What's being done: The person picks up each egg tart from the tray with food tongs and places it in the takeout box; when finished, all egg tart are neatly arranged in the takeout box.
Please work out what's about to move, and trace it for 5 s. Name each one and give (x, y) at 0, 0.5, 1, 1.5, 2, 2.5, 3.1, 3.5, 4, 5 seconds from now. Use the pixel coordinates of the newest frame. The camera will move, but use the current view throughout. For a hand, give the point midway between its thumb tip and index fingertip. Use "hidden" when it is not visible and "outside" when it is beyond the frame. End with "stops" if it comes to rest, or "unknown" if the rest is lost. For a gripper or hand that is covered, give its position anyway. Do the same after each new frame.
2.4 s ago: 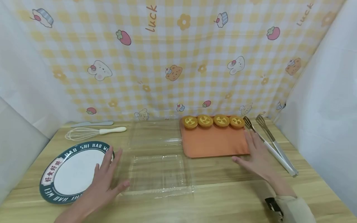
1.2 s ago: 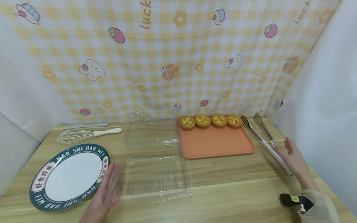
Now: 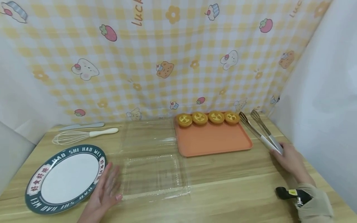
metal food tongs with white grips: (264, 136) (265, 129) (264, 137) (262, 137) (260, 137) (259, 136) (261, 133) (260, 131) (254, 128) (216, 142)
egg tart: (231, 118) (231, 118) (231, 118) (231, 118) (231, 118) (232, 118) (235, 114) (233, 111) (223, 109) (177, 127)
right hand: (274, 148) (275, 141) (274, 146) (274, 146) (271, 146) (270, 145) (274, 143) (275, 141) (270, 138) (237, 149)

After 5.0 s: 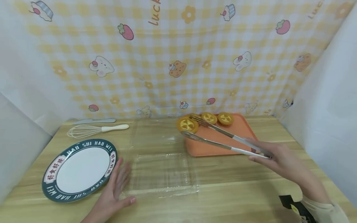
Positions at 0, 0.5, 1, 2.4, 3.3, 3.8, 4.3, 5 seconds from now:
metal food tongs with white grips: (229, 142) (201, 149) (189, 156) (181, 161) (214, 137) (251, 126) (259, 129) (259, 131)
egg tart: (187, 126) (157, 142) (148, 153) (141, 161) stops
right hand: (248, 151) (219, 154) (205, 160) (193, 165) (230, 144) (266, 134) (274, 136) (273, 139)

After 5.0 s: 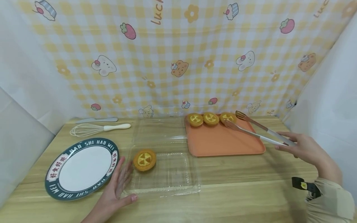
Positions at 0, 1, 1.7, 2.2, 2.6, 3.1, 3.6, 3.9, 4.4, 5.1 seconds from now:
metal food tongs with white grips: (262, 132) (258, 136) (258, 136) (260, 134) (262, 130) (259, 130) (254, 131) (249, 132) (242, 136) (231, 144)
egg tart: (228, 118) (228, 118) (227, 118) (230, 117) (231, 113) (225, 111) (217, 114) (211, 116) (200, 123) (186, 134)
right hand: (276, 139) (271, 142) (271, 143) (273, 141) (277, 139) (277, 136) (272, 137) (267, 138) (260, 142) (249, 148)

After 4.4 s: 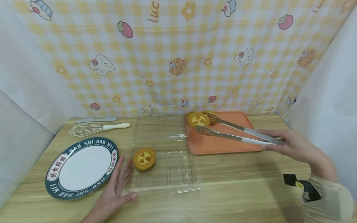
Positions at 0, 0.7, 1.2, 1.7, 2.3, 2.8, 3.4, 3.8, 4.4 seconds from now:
metal food tongs with white grips: (241, 134) (229, 142) (224, 145) (220, 149) (213, 154) (210, 155) (205, 158) (207, 158) (225, 139)
egg tart: (199, 121) (184, 132) (179, 137) (175, 143) (170, 152) (167, 153) (165, 156) stops
right hand: (259, 139) (248, 145) (243, 148) (238, 151) (228, 156) (223, 158) (219, 160) (220, 161) (243, 145)

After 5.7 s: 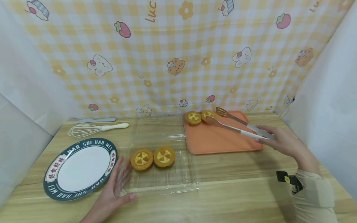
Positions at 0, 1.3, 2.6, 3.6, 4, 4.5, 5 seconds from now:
metal food tongs with white grips: (243, 128) (241, 130) (245, 128) (235, 133) (226, 140) (216, 150) (207, 160)
egg tart: (208, 116) (209, 117) (212, 114) (190, 119) (178, 129) (166, 144) (157, 161)
right hand: (255, 133) (253, 136) (259, 133) (253, 137) (244, 143) (234, 152) (227, 162)

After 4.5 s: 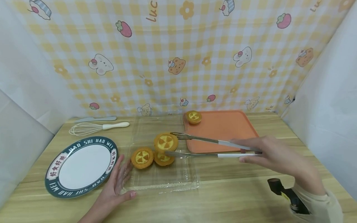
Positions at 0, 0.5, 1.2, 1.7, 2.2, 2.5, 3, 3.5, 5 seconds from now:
metal food tongs with white grips: (216, 149) (207, 159) (202, 166) (200, 167) (199, 169) (200, 169) (202, 167) (201, 162) (231, 126)
egg tart: (166, 143) (157, 159) (151, 170) (152, 173) stops
right hand: (234, 151) (227, 161) (220, 168) (218, 170) (215, 171) (216, 171) (217, 168) (218, 165) (244, 132)

